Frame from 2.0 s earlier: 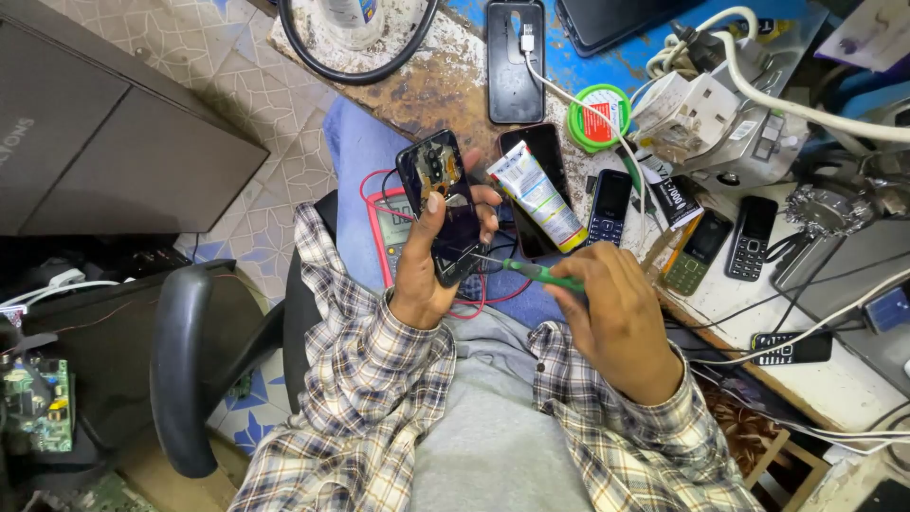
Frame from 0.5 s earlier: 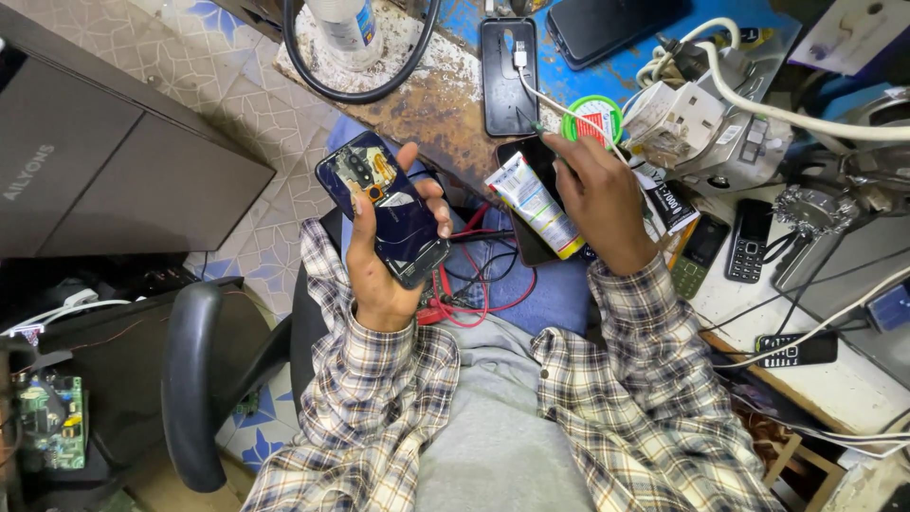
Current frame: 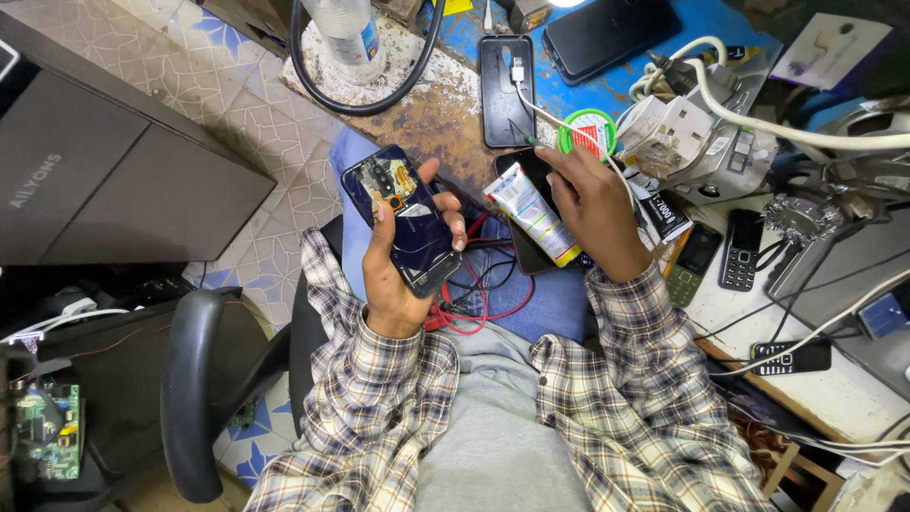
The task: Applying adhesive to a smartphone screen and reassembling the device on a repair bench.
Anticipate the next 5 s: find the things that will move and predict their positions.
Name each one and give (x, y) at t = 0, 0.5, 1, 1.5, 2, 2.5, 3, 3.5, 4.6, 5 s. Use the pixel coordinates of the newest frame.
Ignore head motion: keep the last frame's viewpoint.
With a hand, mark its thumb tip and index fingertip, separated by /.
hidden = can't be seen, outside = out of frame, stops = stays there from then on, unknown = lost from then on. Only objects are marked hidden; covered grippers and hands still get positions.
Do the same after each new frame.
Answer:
dark blue smartphone with exposed back: (402, 220) (425, 229) (440, 238) (439, 240) (447, 240) (440, 238) (420, 239) (422, 240) (435, 232) (450, 232)
green-handled screwdriver: (537, 145) (547, 203) (537, 238) (536, 239) (544, 239) (554, 250) (495, 320) (485, 320) (492, 322) (514, 317)
left hand: (384, 207)/(433, 166) (410, 212)/(463, 181) (429, 216)/(486, 190) (434, 221)/(487, 192) (446, 224)/(492, 192) (430, 218)/(478, 183) (398, 213)/(447, 185) (401, 213)/(448, 186) (437, 225)/(464, 183) (433, 223)/(488, 193)
right hand: (555, 178)/(534, 150) (573, 239)/(559, 217) (560, 270)/(551, 254) (560, 271)/(549, 255) (570, 266)/(559, 248) (585, 279)/(576, 260) (539, 346)/(522, 329) (529, 344)/(509, 329) (529, 346)/(513, 325) (531, 334)/(535, 306)

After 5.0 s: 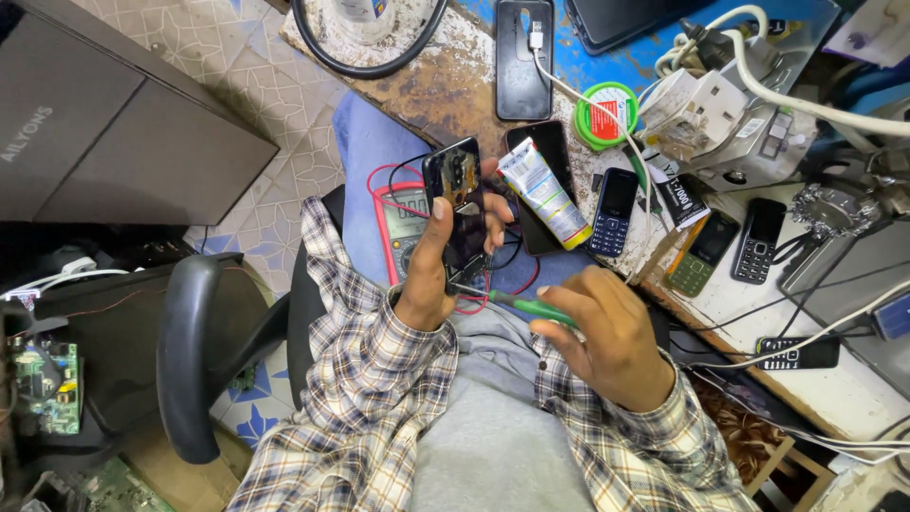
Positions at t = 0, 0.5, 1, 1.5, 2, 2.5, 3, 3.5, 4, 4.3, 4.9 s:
dark blue smartphone with exposed back: (456, 210) (457, 210) (443, 208) (406, 206) (376, 197) (382, 194) (395, 203) (439, 234) (460, 243) (458, 241) (429, 227)
green-handled screwdriver: (520, 304) (519, 296) (506, 296) (468, 284) (481, 100) (486, 71) stops
yellow T-7000 glue tube: (545, 193) (545, 193) (545, 193) (545, 193) (545, 193) (545, 193) (549, 189) (609, 274) (557, 292) (556, 295) (689, 268)
left hand: (439, 200)/(500, 170) (437, 197)/(490, 165) (425, 191)/(478, 166) (382, 185)/(437, 154) (344, 177)/(404, 147) (337, 182)/(407, 139) (345, 188)/(425, 147) (388, 219)/(469, 175) (419, 229)/(495, 194) (418, 230)/(492, 193) (388, 208)/(464, 187)
right hand: (536, 322)/(543, 293) (529, 310)/(555, 299) (519, 308)/(533, 298) (483, 296)/(506, 284) (496, 127)/(491, 124) (494, 126)/(509, 108) (539, 206)/(537, 166) (575, 281)/(586, 266) (549, 292)/(534, 296) (543, 292)/(534, 298) (746, 246)/(700, 235)

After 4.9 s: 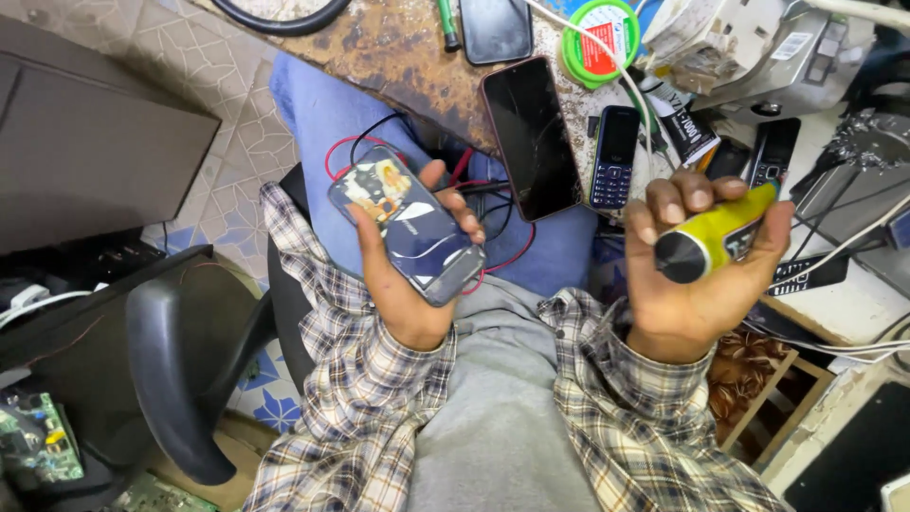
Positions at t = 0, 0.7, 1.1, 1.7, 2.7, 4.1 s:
dark blue smartphone with exposed back: (407, 225) (412, 75) (364, 131) (386, 204) (387, 214) (414, 205)
yellow T-7000 glue tube: (715, 235) (627, 184) outside outside outside (517, 166)
left hand: (355, 212)/(440, 168) (395, 34)/(468, 31) (346, 92)/(402, 82) (379, 182)/(417, 156) (384, 190)/(418, 165) (417, 191)/(447, 168)
right hand: (783, 203)/(732, 200) (661, 145)/(616, 158) outside outside outside (546, 157)/(517, 148)

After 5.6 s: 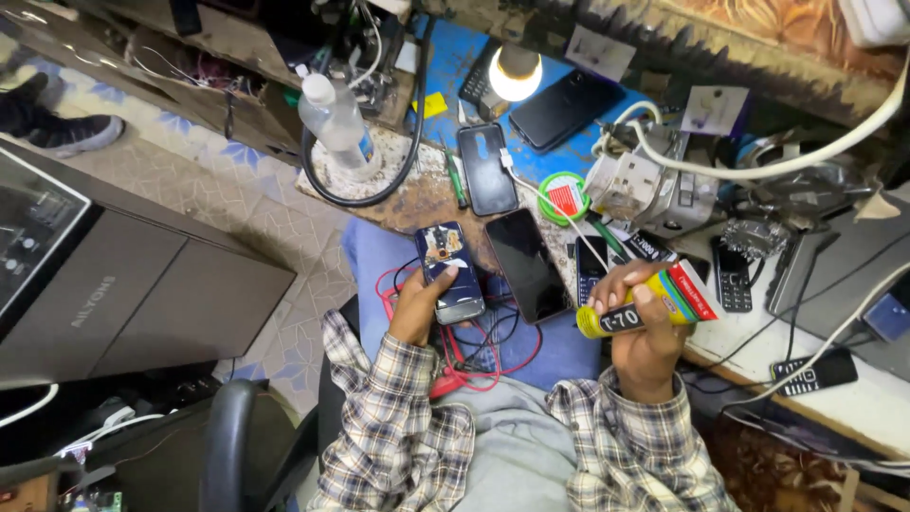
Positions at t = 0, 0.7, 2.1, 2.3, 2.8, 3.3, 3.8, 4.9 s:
dark blue smartphone with exposed back: (449, 272) (442, 242) (440, 223) stops
yellow T-7000 glue tube: (644, 306) (656, 330) (688, 350) (688, 352) (685, 350) (691, 347) (757, 371) (682, 361)
small black plastic phone part: hidden hidden hidden hidden hidden (490, 279) (542, 334) (556, 351)
left hand: (461, 268)/(460, 267) (435, 257)/(430, 253) (521, 276)/(508, 265) (518, 272)/(506, 268) (516, 261)/(499, 250) (505, 272)/(496, 287) (538, 345)/(546, 348) (558, 363)/(561, 360)
right hand: (638, 289)/(631, 284) (647, 313)/(638, 307) (689, 333)/(676, 327) (688, 336)/(675, 330) (686, 332)/(672, 326) (695, 329)/(682, 323) (809, 364)/(762, 351) (703, 361)/(666, 348)

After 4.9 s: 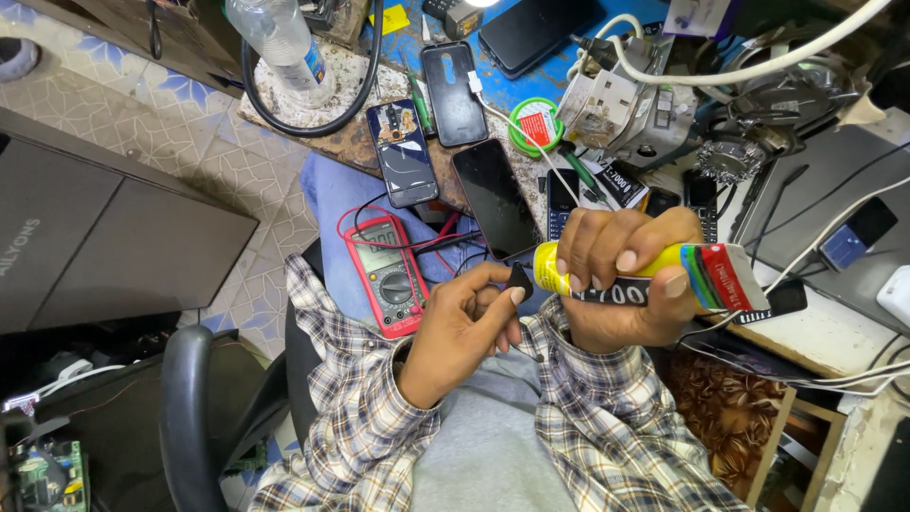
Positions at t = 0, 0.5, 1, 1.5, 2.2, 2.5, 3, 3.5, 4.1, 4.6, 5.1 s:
yellow T-7000 glue tube: (647, 276) (646, 275) (643, 278) (643, 280) (647, 286) (644, 285) (644, 286) (642, 287) (639, 291) (640, 292) (666, 277)
left hand: (522, 293)/(526, 291) (522, 296)/(527, 291) (520, 292)/(525, 289) (516, 295)/(530, 286) (515, 295)/(528, 286) (512, 295)/(527, 284) (511, 293)/(527, 282) (510, 290)/(523, 277) (505, 288)/(518, 273) (508, 289)/(518, 279) (504, 280)/(511, 285)
right hand: (669, 273)/(631, 264) (665, 273)/(626, 264) (656, 274)/(624, 265) (659, 277)/(625, 273) (663, 282)/(628, 277) (662, 282)/(627, 278) (658, 284)/(624, 279) (655, 286)/(621, 281) (651, 291)/(620, 288) (652, 291)/(622, 288) (727, 267)/(675, 270)

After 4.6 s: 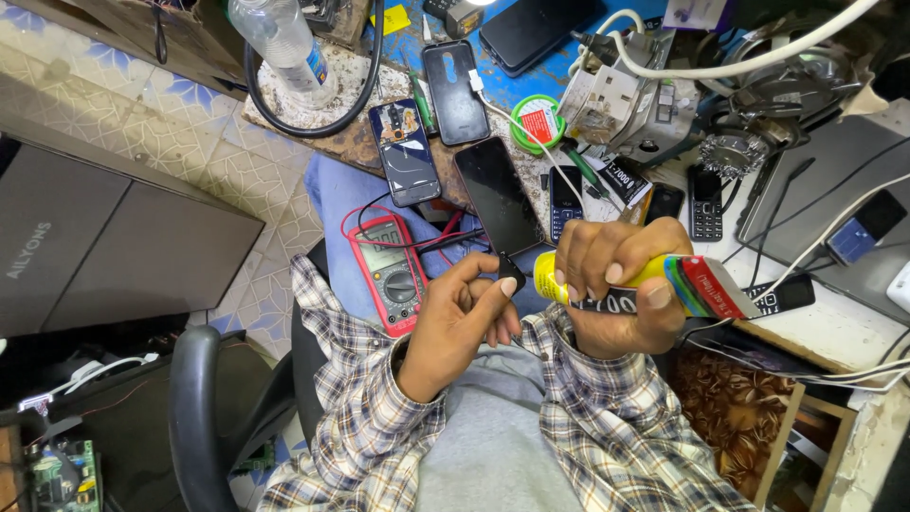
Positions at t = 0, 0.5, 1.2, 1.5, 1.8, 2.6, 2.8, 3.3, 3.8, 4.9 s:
yellow T-7000 glue tube: (640, 284) (666, 270) (655, 286) (647, 285) (645, 287) (637, 296) (634, 300) (625, 307) (617, 315) (597, 333)
left hand: (510, 285)/(520, 275) (506, 276)/(513, 280) (507, 282)/(502, 280) (508, 282)/(505, 283) (506, 281)/(505, 281) (507, 281)/(502, 284) (506, 281)/(500, 286) (504, 280)/(499, 283) (500, 277)/(498, 280) (494, 274)/(490, 279)
right hand: (652, 283)/(622, 281) (726, 258)/(675, 262) (712, 285)/(660, 279) (694, 282)/(646, 280) (690, 285)/(645, 282) (674, 299)/(630, 294) (669, 304)/(626, 299) (661, 315)/(616, 308) (646, 327)/(606, 319) (619, 352)/(581, 342)

